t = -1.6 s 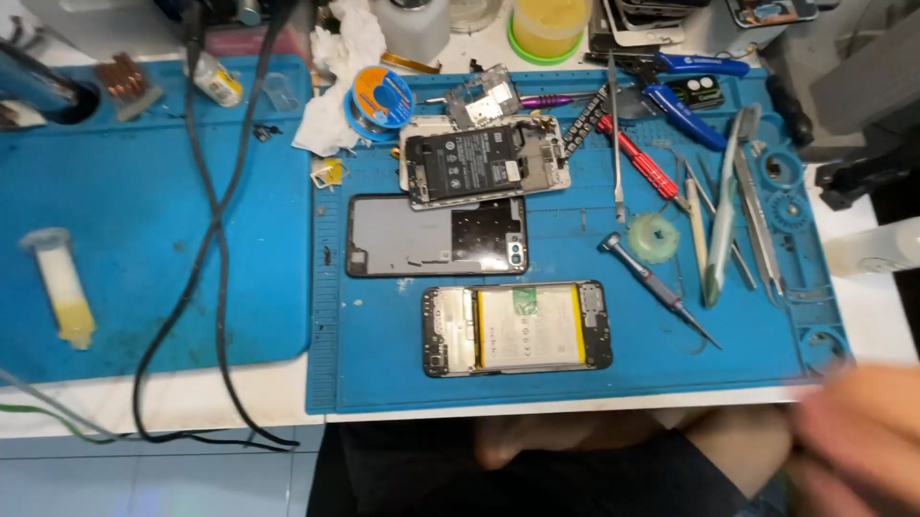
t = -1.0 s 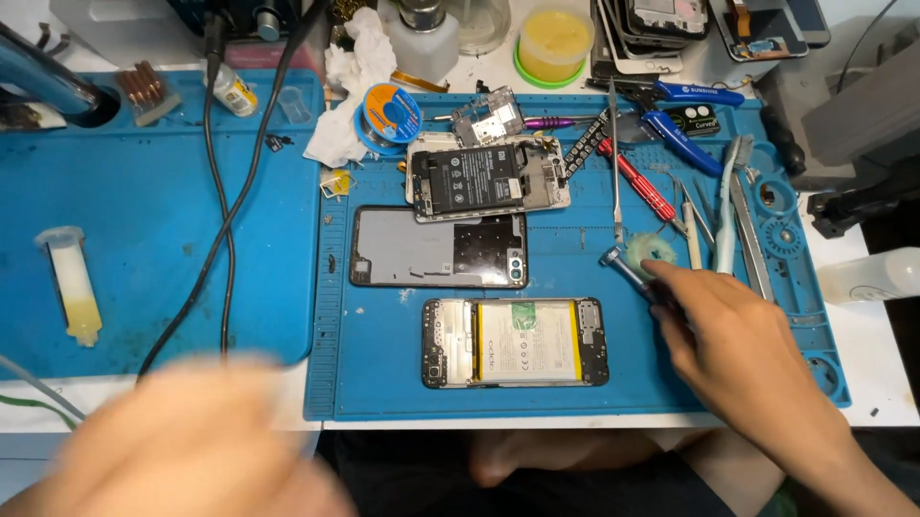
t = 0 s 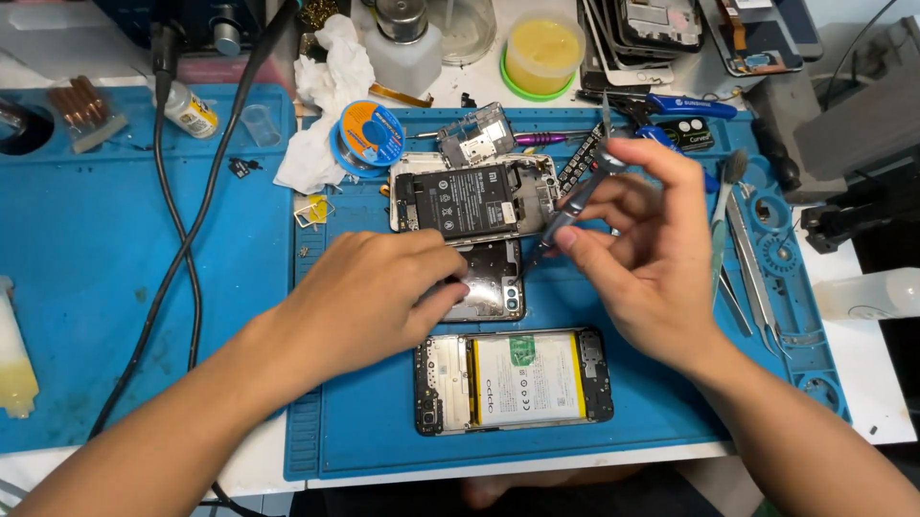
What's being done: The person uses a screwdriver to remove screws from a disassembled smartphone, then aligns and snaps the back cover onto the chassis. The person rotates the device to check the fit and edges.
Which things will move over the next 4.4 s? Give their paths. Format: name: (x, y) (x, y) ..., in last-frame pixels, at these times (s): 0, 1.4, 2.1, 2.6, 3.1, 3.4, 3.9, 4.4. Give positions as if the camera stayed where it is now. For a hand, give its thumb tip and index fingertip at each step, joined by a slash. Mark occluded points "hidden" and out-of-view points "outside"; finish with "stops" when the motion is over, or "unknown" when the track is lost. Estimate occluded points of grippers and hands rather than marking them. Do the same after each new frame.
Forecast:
gray precision screwdriver: (572, 207) (605, 228) (619, 249) (622, 255) (592, 283) (591, 282) (653, 252) (631, 282)
left hand: (460, 288)/(448, 284) (487, 310)/(487, 302) (482, 310)/(479, 307) (486, 309)/(486, 306) (487, 315)/(481, 315) (489, 330)/(480, 329) (449, 436)/(484, 300) (421, 433)/(461, 307)
right hand: (565, 233)/(617, 153) (585, 256)/(671, 173) (576, 276)/(674, 226) (580, 283)/(689, 234) (552, 316)/(674, 274) (545, 322)/(664, 269) (597, 290)/(700, 208) (571, 323)/(641, 240)

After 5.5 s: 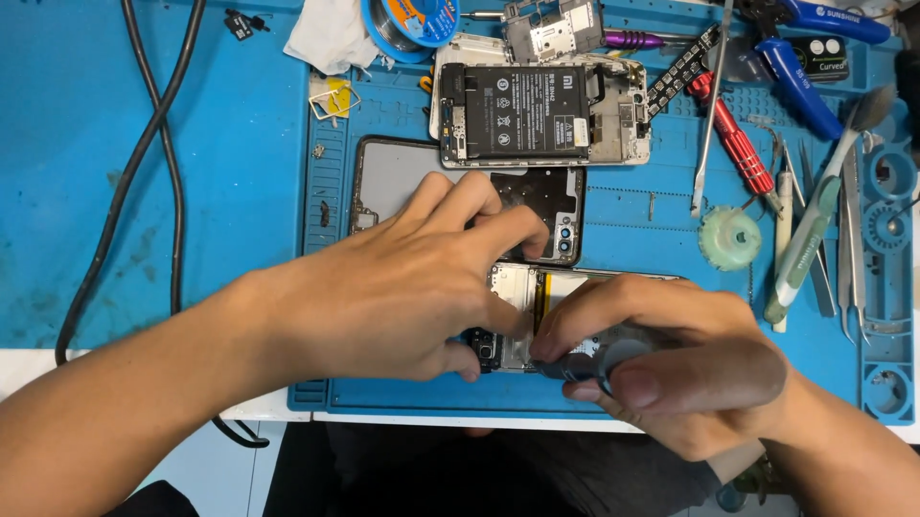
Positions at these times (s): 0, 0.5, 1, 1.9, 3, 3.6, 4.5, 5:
gray precision screwdriver: (594, 363) (606, 410) (614, 396) (703, 355) (643, 219) hidden hidden hidden
Oppo smartphone with exposed white and yellow battery: (566, 319) (567, 321) (572, 323) (573, 326) (574, 332) (620, 260) (606, 297) (607, 297)
left hand: (477, 376)/(497, 348) (473, 380)/(519, 345) (478, 376)/(505, 351) (484, 307)/(528, 264) (495, 260)/(489, 239) (562, 311)/(590, 124) (568, 273)/(577, 242) (567, 268)/(576, 238)
right hand: (618, 381)/(555, 354) (636, 460)/(646, 443) (677, 436)/(635, 400) (662, 381)/(664, 338) (604, 387)/(593, 315) (709, 286)/(620, 250) (595, 271)/(588, 270) (597, 268)/(597, 272)

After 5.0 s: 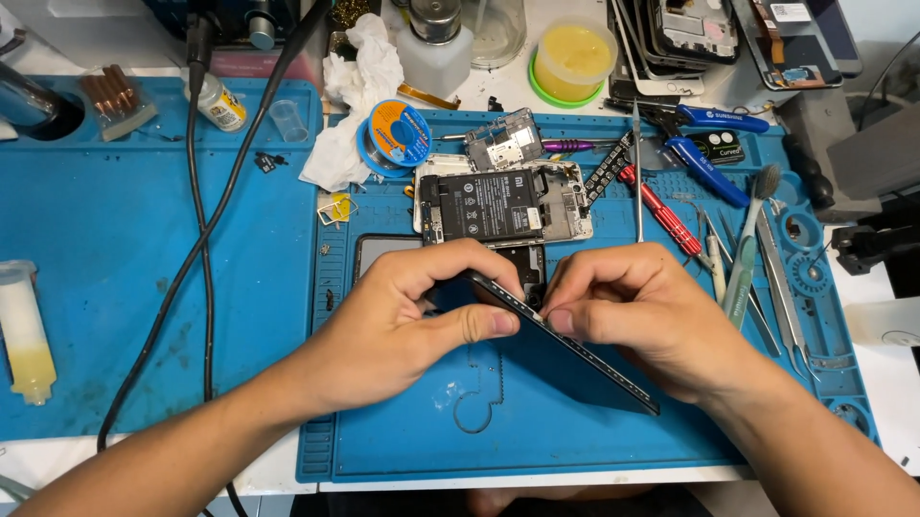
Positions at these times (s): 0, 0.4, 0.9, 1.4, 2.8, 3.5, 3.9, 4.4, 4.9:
Oppo smartphone with exposed white and yellow battery: (561, 345) (558, 344) (559, 343) (558, 344) (536, 264) (536, 249) (509, 250) (478, 302) (501, 301)
left hand: (517, 321)/(523, 299) (513, 318)/(521, 293) (515, 318)/(520, 293) (517, 318)/(522, 293) (476, 268)/(462, 176) (480, 280)/(499, 239) (461, 256)/(479, 222) (469, 308)/(524, 281) (461, 269)/(514, 299)
right hand: (553, 323)/(553, 325) (555, 317)/(553, 321) (556, 317)/(554, 320) (557, 317)/(555, 321) (595, 274)/(569, 257) (585, 275)/(553, 254) (550, 364)/(535, 247) (522, 374)/(525, 299) (564, 326)/(555, 268)

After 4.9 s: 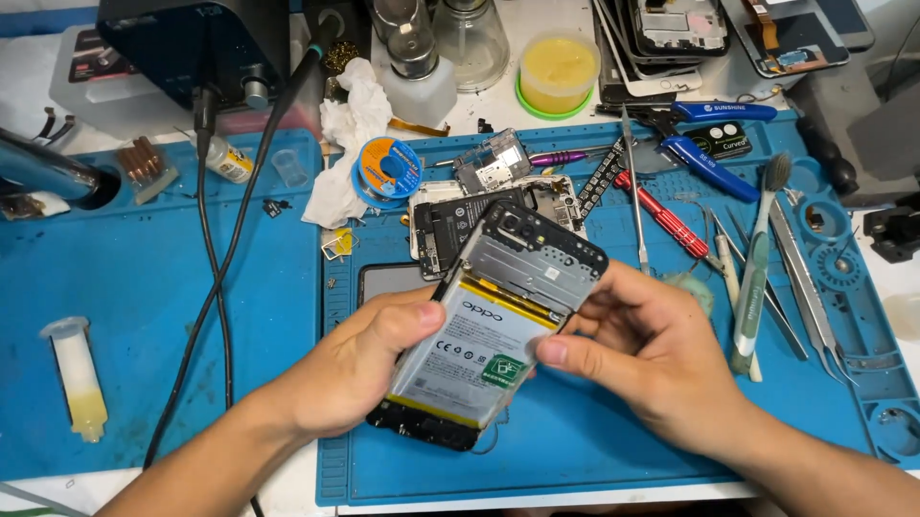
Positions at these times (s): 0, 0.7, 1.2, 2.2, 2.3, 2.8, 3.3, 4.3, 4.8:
Oppo smartphone with exposed white and yellow battery: (489, 327) (505, 338) (505, 359) (467, 289) (461, 279) (460, 256) (467, 350) (504, 392) (297, 239)
left hand: (437, 304)/(502, 325) (477, 335)/(530, 324) (483, 344)/(537, 342) (436, 271)/(487, 260) (422, 262)/(478, 245) (408, 261)/(467, 229) (448, 307)/(482, 312) (493, 364)/(496, 395) (236, 194)/(271, 202)
right hand: (546, 352)/(536, 293) (560, 339)/(549, 314) (643, 300)/(582, 333) (542, 348)/(520, 329) (531, 357)/(511, 341) (519, 364)/(505, 343) (510, 446)/(509, 429) (534, 361)/(514, 360) (637, 226)/(625, 249)

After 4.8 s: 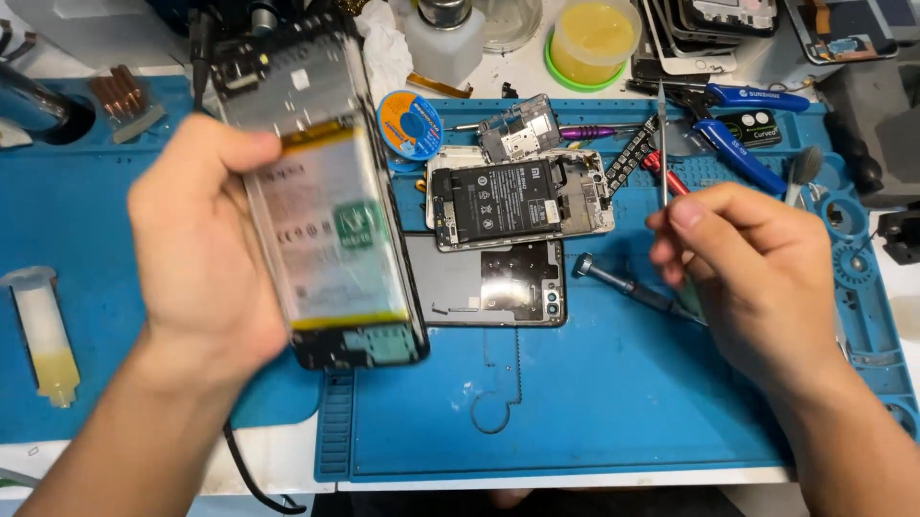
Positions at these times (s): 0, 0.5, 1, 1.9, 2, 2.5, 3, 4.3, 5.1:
gray precision screwdriver: (644, 294) (644, 294) (644, 294) (644, 294) (644, 294) (644, 294) hidden (570, 256) (597, 242)
Oppo smartphone with exposed white and yellow battery: (319, 194) (329, 206) (322, 203) (351, 188) (350, 189) (359, 190) (362, 192) (355, 186) (394, 213)
left hand: (251, 135)/(293, 148) (301, 138)/(296, 156) (302, 141)/(292, 136) (327, 152)/(325, 131) (327, 154)/(326, 136) (335, 157)/(329, 136) (339, 160)/(338, 136) (328, 136)/(325, 118) (389, 178)/(352, 52)
right hand: (678, 208)/(661, 232) (540, 286)/(529, 269) (424, 316)/(439, 308) (456, 302)/(461, 308) (457, 306)/(464, 310) (458, 307)/(461, 307) (452, 304)/(462, 293) (570, 276)/(580, 243) (599, 264)/(607, 227)

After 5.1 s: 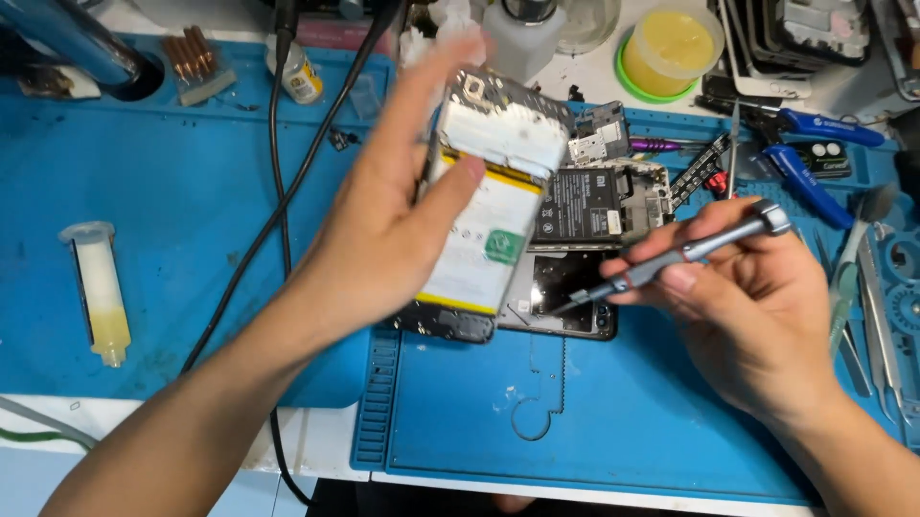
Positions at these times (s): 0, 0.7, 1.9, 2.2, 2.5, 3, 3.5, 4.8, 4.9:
gray precision screwdriver: (676, 257) (737, 256) (748, 337) (719, 313) (774, 315) (764, 312) (746, 322) (771, 343) (757, 334)
Oppo smartphone with exposed white and yellow battery: (482, 205) (552, 311) (539, 301) (528, 296) (529, 307) (522, 333) (523, 333) stops
left hand: (478, 170)/(471, 38) (587, 324)/(600, 309) (577, 300)/(567, 300) (567, 292)/(561, 298) (561, 310)/(565, 249) (560, 337)/(587, 207) (561, 340)/(587, 220) (582, 276)/(624, 204) (564, 256)/(615, 213)
right hand: (675, 279)/(690, 243) (749, 261)/(758, 233) (693, 355)/(843, 321) (686, 340)/(742, 318) (740, 335)/(826, 318) (723, 314)/(803, 321) (698, 331)/(779, 332) (810, 382)/(807, 322) (755, 388)/(810, 330)

